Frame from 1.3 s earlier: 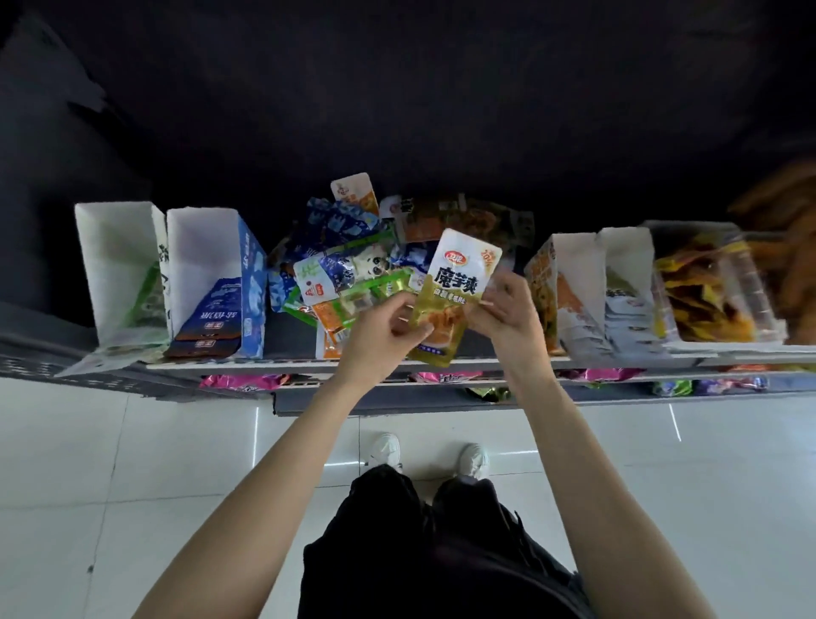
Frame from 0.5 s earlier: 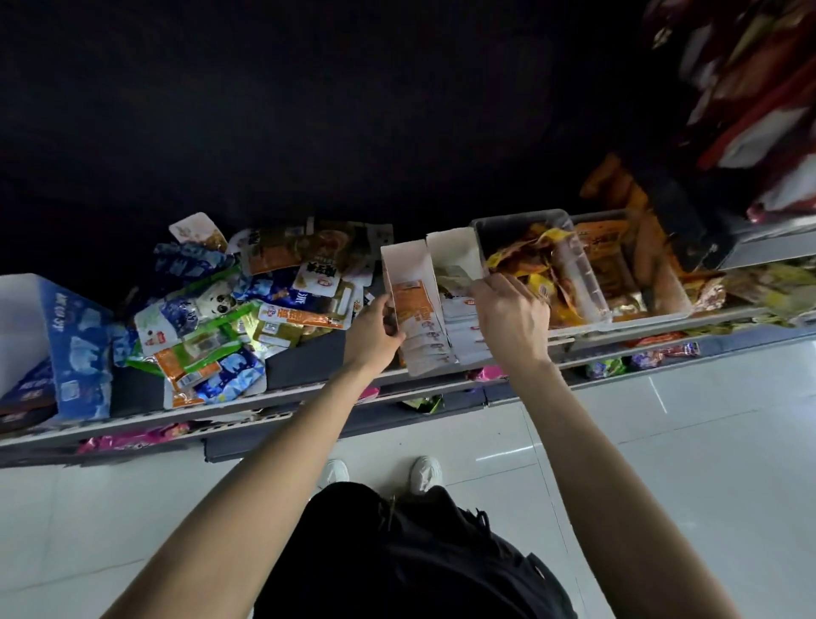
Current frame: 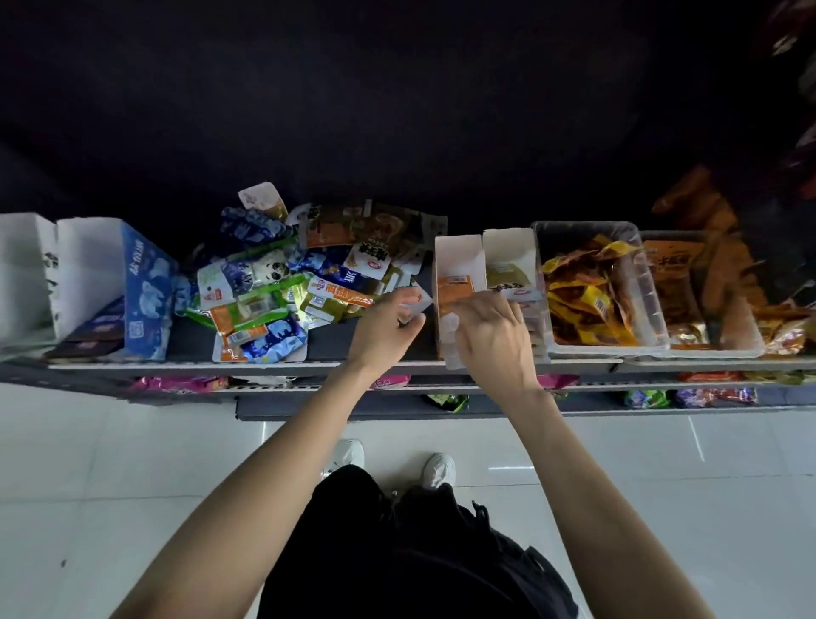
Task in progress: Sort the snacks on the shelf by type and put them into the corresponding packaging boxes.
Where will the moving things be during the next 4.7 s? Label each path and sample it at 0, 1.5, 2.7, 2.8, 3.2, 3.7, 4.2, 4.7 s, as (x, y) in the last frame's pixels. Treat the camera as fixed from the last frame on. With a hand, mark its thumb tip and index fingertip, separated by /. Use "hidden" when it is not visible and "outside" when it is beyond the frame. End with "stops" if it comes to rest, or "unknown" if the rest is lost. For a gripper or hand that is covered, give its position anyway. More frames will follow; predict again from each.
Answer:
green panda snack packet: (265, 303) (255, 291) (11, 294) outside (34, 293) (8, 300) stops
green panda snack packet: (249, 272) (249, 272) (249, 272) (249, 272) (249, 272) (249, 272) (238, 256) (229, 306)
left hand: (422, 313)/(419, 289) (237, 292)/(240, 298) (11, 385)/outside outside (3, 381)/(13, 364) (34, 348)/(43, 340) (132, 320)/(126, 281) (213, 331)/(188, 314)
right hand: (470, 326)/(455, 311) (282, 317)/(289, 305) (40, 271)/(38, 255) outside (64, 326)/(41, 313) (187, 307)/(185, 302) (243, 299)/(246, 265) (240, 321)/(250, 274)

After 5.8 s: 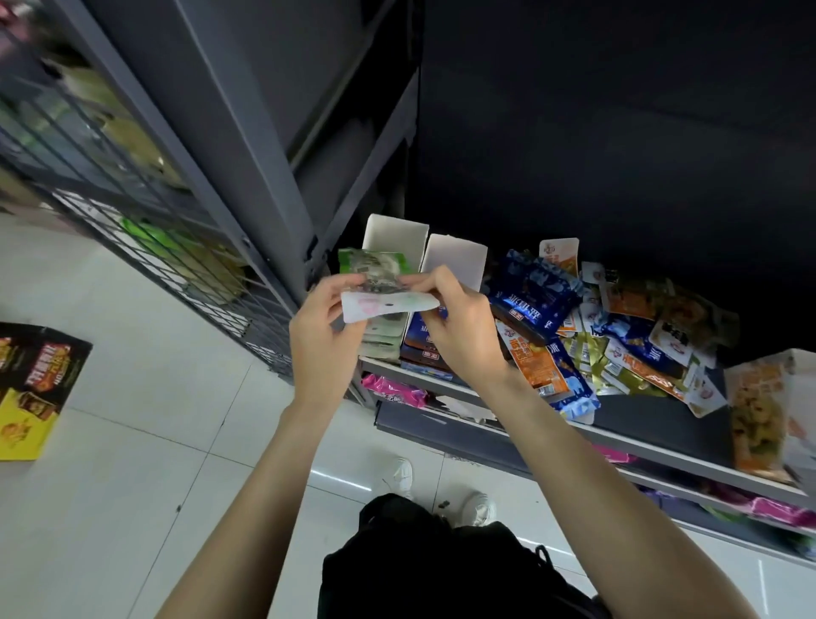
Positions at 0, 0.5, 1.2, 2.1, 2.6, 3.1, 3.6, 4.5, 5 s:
blue snack packet: (529, 306) (529, 306) (523, 302) (557, 324) (500, 315) (441, 295) (449, 316) stops
blue snack packet: hidden hidden hidden hidden hidden (549, 317) (549, 317) (597, 327) (566, 315)
left hand: (368, 304)/(367, 281) (369, 330)/(377, 320) (447, 367)/(455, 343) (544, 337)/(547, 305) (479, 344)/(488, 334) (426, 282)/(430, 279) (430, 348)/(426, 338) (523, 333)/(499, 291) (510, 321)/(510, 312)
right hand: (417, 298)/(418, 291) (407, 320)/(401, 311) (524, 333)/(531, 305) (626, 296)/(626, 293) (531, 311)/(533, 305) (479, 309)/(464, 296) (491, 332)/(489, 324) (596, 302)/(591, 299) (582, 302)/(587, 301)

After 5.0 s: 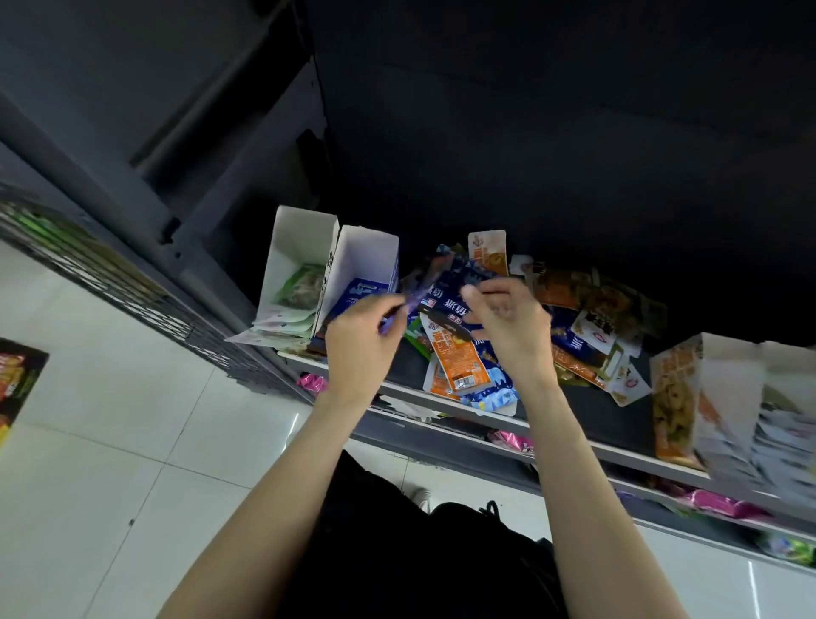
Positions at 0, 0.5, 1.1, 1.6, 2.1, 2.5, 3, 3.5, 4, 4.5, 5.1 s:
blue snack packet: (418, 291) (384, 242) (341, 294) (354, 303) (358, 304) (358, 304) (358, 304) hidden hidden hidden hidden
blue snack packet: (456, 288) (456, 288) (456, 288) (456, 288) (456, 288) (463, 335) (441, 293) (338, 278) (346, 303) (354, 296) (354, 296)
blue snack packet: hidden hidden hidden hidden hidden (443, 272) (443, 272) (443, 272) (443, 272) (443, 272) (435, 288)
left hand: (402, 306)/(404, 298) (332, 245)/(334, 230) (332, 274)/(324, 269) (336, 326)/(328, 312) (428, 331)/(433, 314) (453, 347)/(450, 337) (425, 314)/(427, 305) (318, 259)/(306, 255) (338, 314)/(323, 305) (364, 315)/(348, 296) (379, 334)/(379, 319)
right hand: (465, 284)/(479, 285) (410, 242)/(408, 229) (366, 293)/(357, 281) (377, 336)/(371, 319) (469, 336)/(469, 332) (487, 345)/(489, 328) (431, 339)/(453, 295) (385, 273)/(376, 268) (387, 319)/(376, 304) (446, 316)/(440, 305) (446, 316)/(454, 312)

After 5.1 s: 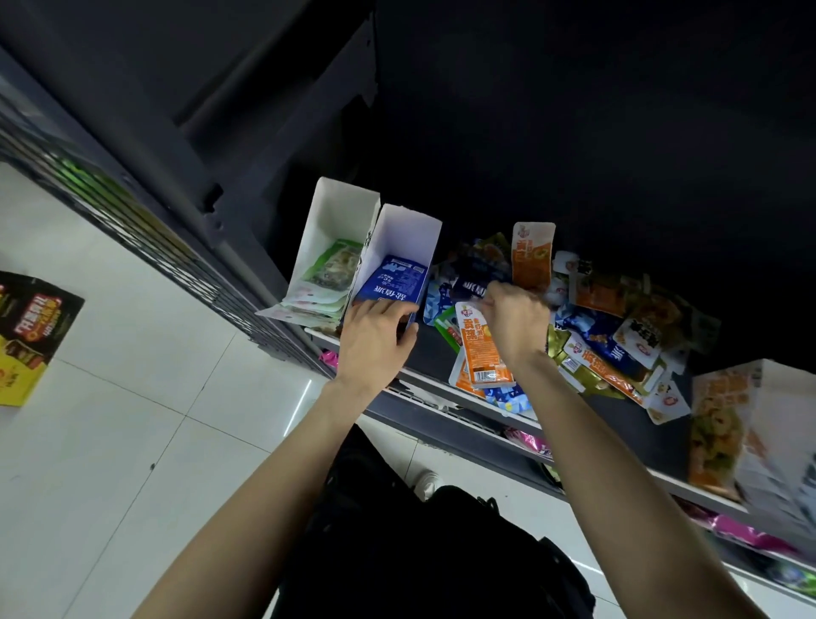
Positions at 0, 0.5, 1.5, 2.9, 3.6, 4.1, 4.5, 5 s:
blue snack packet: (474, 281) (506, 304) (407, 254) (390, 277) (390, 277) hidden hidden hidden
blue snack packet: hidden hidden hidden (509, 356) (483, 316) (393, 261) (389, 275) (394, 277)
left hand: (410, 323)/(412, 308) (450, 318)/(442, 276) (412, 275)/(397, 243) (475, 369)/(487, 344) (467, 311)/(471, 289) (371, 237)/(370, 226) (363, 282)/(369, 270) (461, 344)/(467, 333)
right hand: (480, 310)/(490, 307) (538, 270)/(549, 267) (426, 247)/(426, 227) (527, 376)/(547, 354) (503, 331)/(524, 296) (421, 253)/(419, 248) (412, 286)/(410, 283) (492, 361)/(507, 345)

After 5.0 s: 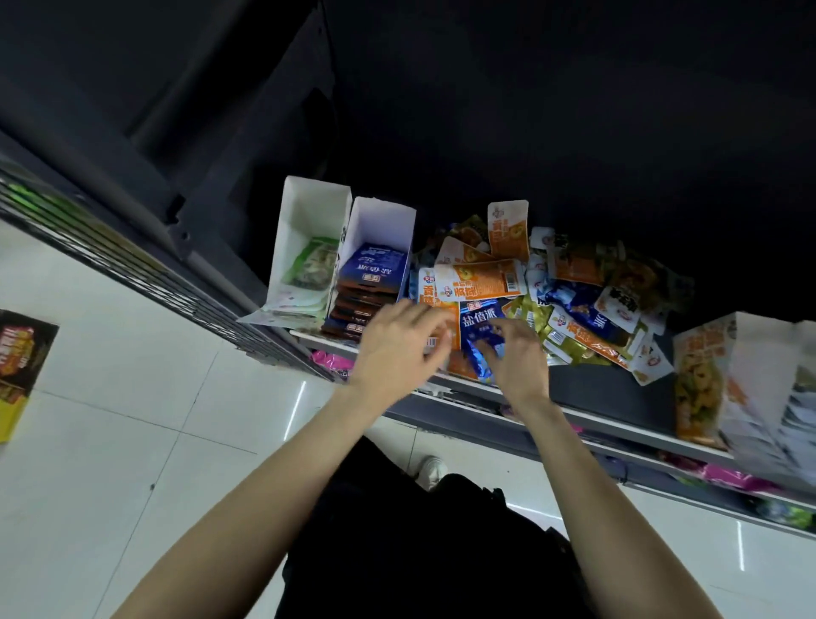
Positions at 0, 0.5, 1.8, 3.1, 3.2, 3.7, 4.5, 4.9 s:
blue snack packet: (482, 334) (484, 338) (368, 264) (373, 275) stops
orange and white snack packet: (439, 319) (439, 319) hidden (479, 336) (494, 352) (597, 446) (766, 392) (752, 391)
left hand: (447, 329)/(452, 317) (457, 344)/(449, 316) (348, 274)/(354, 270) (450, 352)/(434, 321) (477, 379)/(470, 351) (569, 418)/(568, 414) (729, 411)/(715, 371) (723, 418)/(721, 377)
right hand: (480, 342)/(493, 325) (500, 334)/(519, 319) (384, 276)/(385, 270) (473, 351)/(478, 321) (485, 373)/(494, 340) (617, 456)/(614, 452) (814, 421)/(770, 400) (746, 420)/(751, 406)

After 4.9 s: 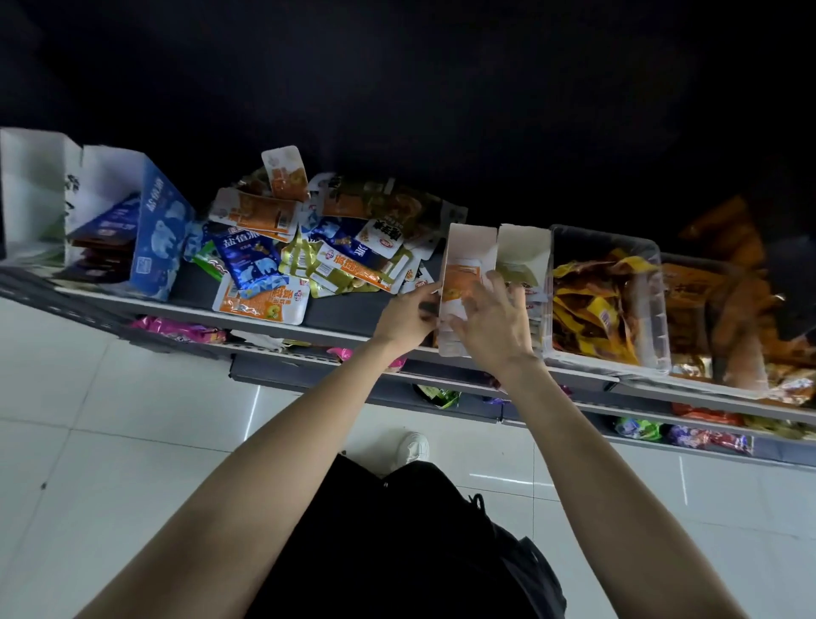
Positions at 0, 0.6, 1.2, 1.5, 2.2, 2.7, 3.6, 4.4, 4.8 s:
orange and white snack packet: (261, 301) (261, 301) (263, 272) (349, 290) (461, 286) (461, 281) (461, 292) (461, 292) hidden
gold and white konjac snack packet: (342, 276) (342, 276) (342, 276) (342, 276) (342, 276) (342, 276) (358, 276) (355, 263) (417, 303)
blue snack packet: (352, 243) (352, 243) (352, 243) (352, 243) (352, 243) (352, 243) (326, 251) (317, 276) (329, 254)
left hand: (441, 318)/(445, 284) (235, 296)/(213, 288) (249, 298)/(249, 272) (321, 284)/(320, 282) (451, 301)/(445, 259) (437, 296)/(438, 262) (324, 281)/(311, 266) (332, 285)/(317, 257) (393, 307)/(401, 287)
right hand: (455, 316)/(475, 307) (308, 304)/(312, 300) (289, 269)/(288, 258) (382, 284)/(390, 284) (510, 296)/(482, 276) (467, 313)/(449, 289) (352, 319)/(339, 291) (372, 261)/(379, 257) (445, 295)/(458, 265)

